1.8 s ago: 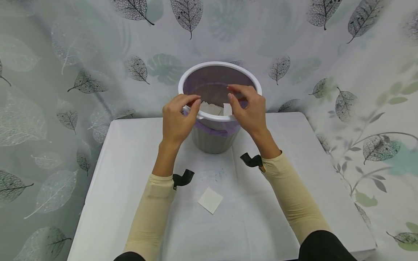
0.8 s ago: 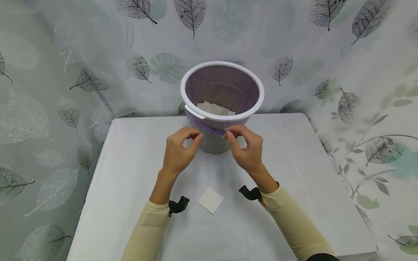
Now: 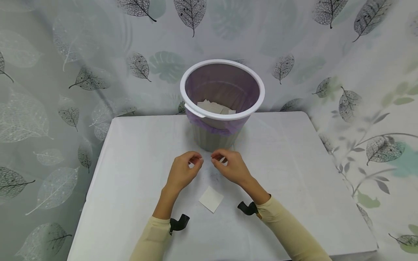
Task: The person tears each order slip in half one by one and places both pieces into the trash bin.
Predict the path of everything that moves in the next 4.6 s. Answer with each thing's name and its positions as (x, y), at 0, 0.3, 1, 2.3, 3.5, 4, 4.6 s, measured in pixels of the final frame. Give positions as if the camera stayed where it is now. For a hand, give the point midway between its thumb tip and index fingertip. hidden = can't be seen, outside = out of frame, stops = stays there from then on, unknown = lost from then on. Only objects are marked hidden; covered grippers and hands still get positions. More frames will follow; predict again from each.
white paper order slip: (211, 199) (211, 199) (211, 199) (210, 191) (212, 179) stops
left hand: (203, 159) (204, 168) (205, 189) (206, 183) (211, 171) stops
right hand: (213, 159) (210, 169) (210, 184) (215, 179) (212, 169) (213, 167) (214, 166)

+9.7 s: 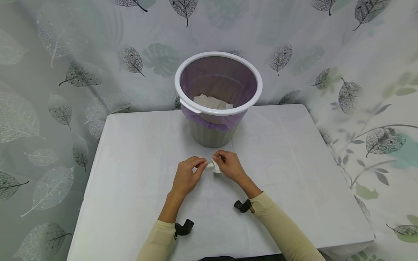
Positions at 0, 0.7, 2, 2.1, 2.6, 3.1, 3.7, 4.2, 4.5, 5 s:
white paper order slip: (211, 167) (211, 166) (208, 167) (205, 164) (202, 143) (202, 126) (202, 92) (202, 86) (207, 88) (209, 90)
torn half of white paper slip: hidden hidden (220, 165) (220, 163) (224, 147) (228, 125) (231, 98) (230, 92) stops
left hand: (210, 164) (210, 164) (206, 159) (204, 155) (199, 134) (198, 115) (196, 83) (199, 80) (206, 82) (207, 84)
right hand: (215, 159) (215, 158) (218, 155) (218, 153) (222, 136) (227, 111) (232, 82) (234, 78) (232, 78) (228, 81)

